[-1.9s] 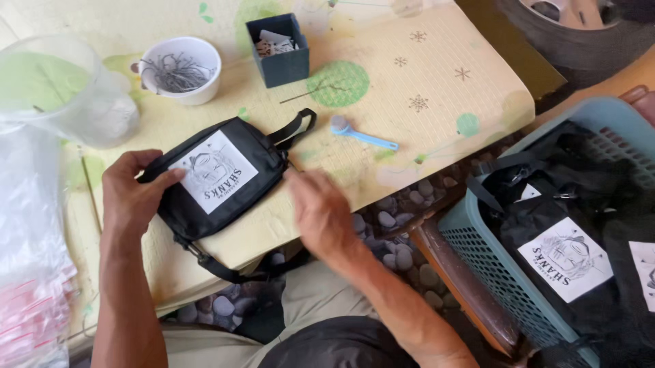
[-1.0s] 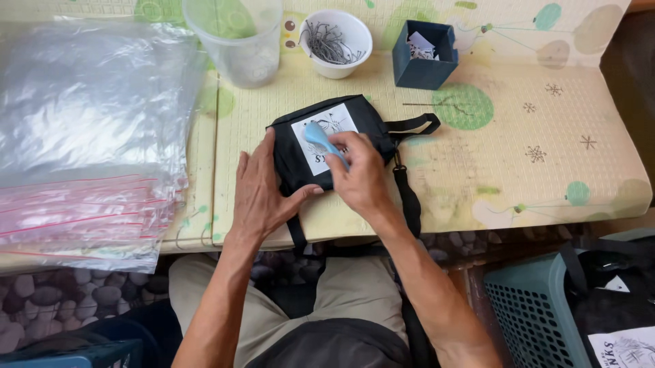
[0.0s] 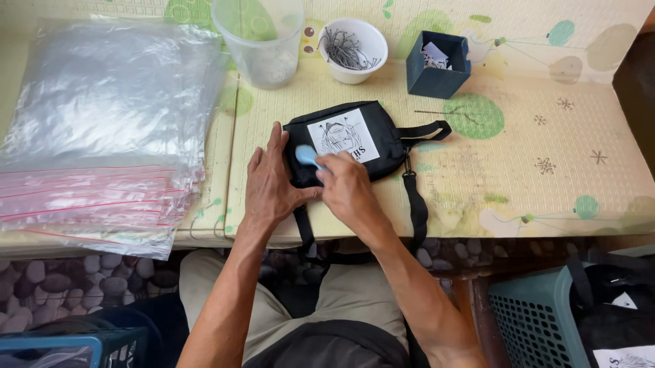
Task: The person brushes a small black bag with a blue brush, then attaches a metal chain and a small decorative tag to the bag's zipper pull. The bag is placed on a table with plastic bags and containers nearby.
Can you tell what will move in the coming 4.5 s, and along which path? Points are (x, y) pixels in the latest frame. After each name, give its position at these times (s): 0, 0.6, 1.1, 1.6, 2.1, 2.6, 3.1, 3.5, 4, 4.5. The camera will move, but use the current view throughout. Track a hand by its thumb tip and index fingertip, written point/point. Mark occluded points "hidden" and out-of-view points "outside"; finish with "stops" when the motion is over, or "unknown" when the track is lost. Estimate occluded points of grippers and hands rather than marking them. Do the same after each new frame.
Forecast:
small black bag with white label and strap: (343, 143) (343, 145) (340, 146) (342, 142) (338, 143) (340, 143) (343, 143) (340, 139) (355, 137) (343, 142)
small light blue brush: (312, 159) (369, 170) (370, 111) (401, 159) (378, 115) (380, 130) (389, 158) (299, 161) (302, 105) (395, 128)
left hand: (328, 196)/(275, 124) (331, 193)/(302, 144) (330, 191)/(303, 144) (328, 186)/(301, 142) (328, 188)/(301, 142) (330, 188)/(283, 126) (331, 191)/(285, 127) (323, 187)/(267, 119) (329, 186)/(287, 126) (330, 186)/(301, 138)
right hand: (320, 173)/(314, 162) (378, 188)/(371, 181) (378, 124)/(372, 118) (411, 176)/(405, 167) (388, 130)/(384, 122) (389, 149)/(387, 140) (401, 176)/(398, 165) (315, 175)/(306, 168) (313, 121)/(309, 117) (406, 142)/(402, 136)

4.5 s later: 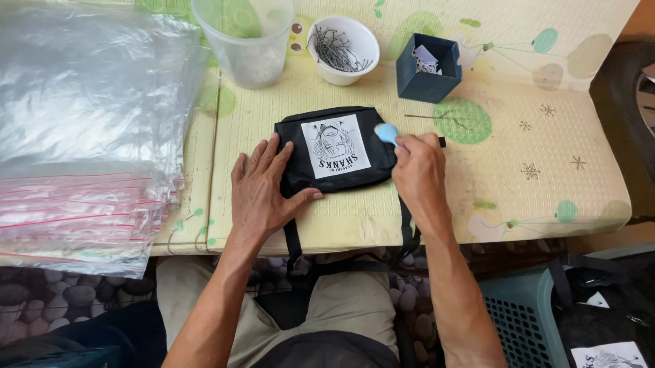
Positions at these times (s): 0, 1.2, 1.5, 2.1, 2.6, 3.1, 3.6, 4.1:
small light blue brush: (390, 136) (308, 198) (403, 178) (401, 129) (416, 163) (276, 145) (398, 115) (400, 131)
left hand: (322, 195)/(291, 144) (318, 211)/(290, 145) (330, 218)/(292, 145) (326, 188)/(297, 148) (326, 184)/(293, 146) (308, 192)/(244, 128) (324, 197)/(289, 142) (320, 180)/(288, 141)
right hand: (399, 149)/(395, 143) (317, 217)/(312, 203) (415, 198)/(408, 190) (411, 142)/(407, 136) (428, 178)/(423, 170) (288, 159)/(281, 148) (387, 119)/(407, 116) (386, 137)/(394, 137)

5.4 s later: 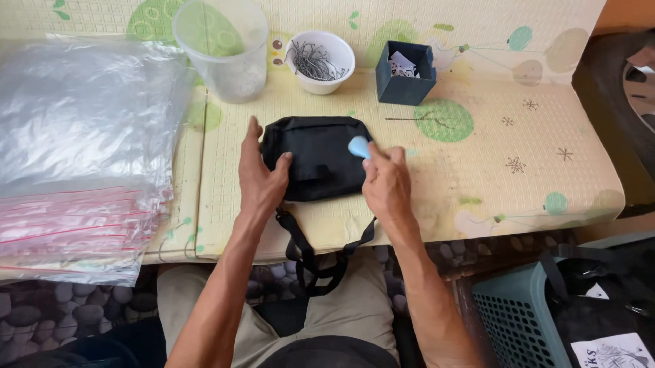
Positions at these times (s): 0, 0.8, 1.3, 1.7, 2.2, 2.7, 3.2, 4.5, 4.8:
small light blue brush: (362, 149) (340, 134) (291, 163) (292, 169) (295, 176) (317, 180) (338, 184) (366, 110) (374, 132)
left hand: (285, 154)/(252, 124) (269, 183)/(275, 163) (299, 212)/(274, 183) (301, 210)/(266, 183) (300, 200)/(268, 181) (299, 203)/(270, 192) (293, 199)/(271, 189) (299, 173)/(276, 164) (288, 141)/(272, 138)
right hand: (371, 157)/(374, 140) (348, 151)/(346, 136) (305, 177)/(294, 168) (308, 185)/(296, 167) (309, 193)/(297, 177) (333, 198)/(323, 180) (355, 203)/(345, 183) (378, 126)/(372, 116) (384, 151)/(378, 136)

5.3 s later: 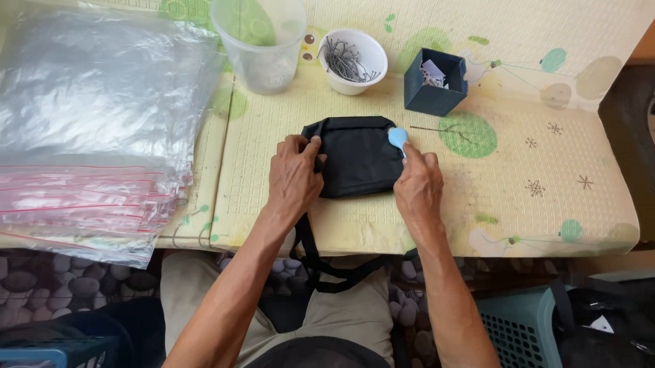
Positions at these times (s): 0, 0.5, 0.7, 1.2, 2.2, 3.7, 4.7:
small black bag with white label and strap: (353, 156) (339, 161) (339, 160) (347, 158) (335, 155) (332, 156) (352, 173)
small light blue brush: (400, 141) (326, 125) (309, 142) (365, 116) (413, 157) (416, 177) (413, 173)
left hand: (320, 156)/(318, 143) (322, 162)/(317, 143) (321, 163)/(318, 152) (322, 165)/(320, 147) (398, 127)/(378, 134) (383, 126)/(375, 134) (376, 144)/(387, 137)
right hand: (408, 161)/(405, 147) (340, 135)/(328, 127) (325, 151)/(312, 140) (375, 131)/(367, 120) (420, 175)/(415, 160) (430, 195)/(421, 180) (424, 195)/(415, 177)

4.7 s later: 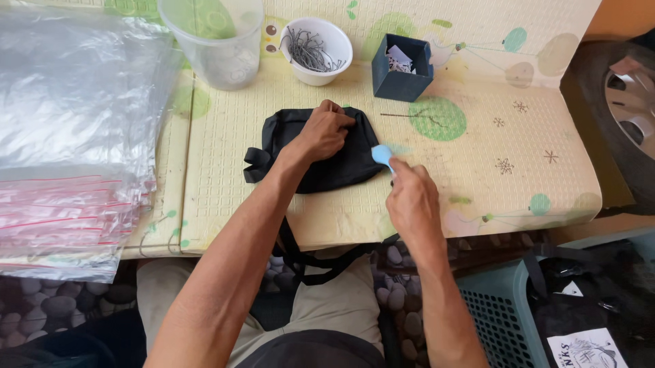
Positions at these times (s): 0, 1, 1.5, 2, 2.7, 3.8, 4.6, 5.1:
small black bag with white label and strap: (327, 164) (324, 131) (330, 156) (329, 153) (325, 157) (329, 147) (325, 157) (333, 160)
small light blue brush: (386, 158) (410, 185) (381, 164) (274, 216) (378, 153) (316, 163) (361, 155) (314, 195)
left hand: (349, 132)/(359, 125) (347, 179)/(352, 169) (340, 135)/(339, 142) (337, 132)/(335, 142) (341, 144)/(340, 145) (331, 122)/(326, 131) (343, 137)/(335, 143) (349, 149)/(339, 148)
right hand: (398, 180)/(388, 163) (417, 208)/(416, 190) (393, 181)/(384, 167) (285, 229)/(274, 211) (391, 174)/(385, 161) (322, 181)/(318, 168) (375, 178)/(365, 169) (329, 212)/(318, 197)

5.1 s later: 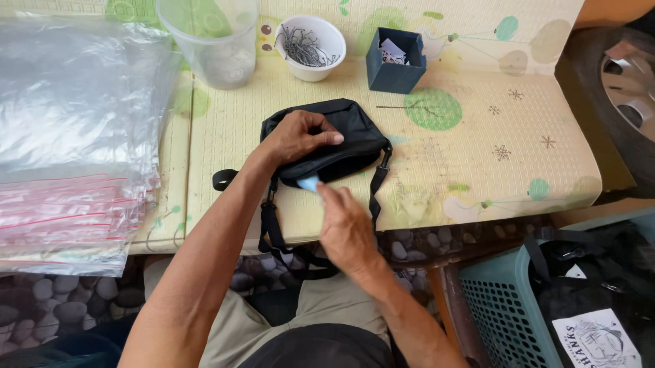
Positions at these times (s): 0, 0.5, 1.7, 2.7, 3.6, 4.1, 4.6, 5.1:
small black bag with white label and strap: (330, 151) (342, 140) (314, 138) (312, 135) (317, 138) (323, 145) (319, 131) (317, 128)
small light blue brush: (311, 185) (405, 139) (389, 186) (399, 177) (420, 193) (403, 178) (392, 132) (372, 146)
left hand: (344, 139)/(335, 140) (344, 164)/(343, 142) (367, 179)/(362, 170) (365, 184)/(359, 159) (392, 180)/(385, 181) (351, 139)/(351, 149) (347, 137)/(351, 146) (349, 133)/(356, 145)
right hand: (326, 201)/(316, 188) (416, 154)/(408, 140) (388, 200)/(396, 183) (412, 187)/(398, 174) (427, 213)/(427, 195) (411, 197)/(411, 178) (396, 151)/(395, 131) (381, 168)/(376, 146)

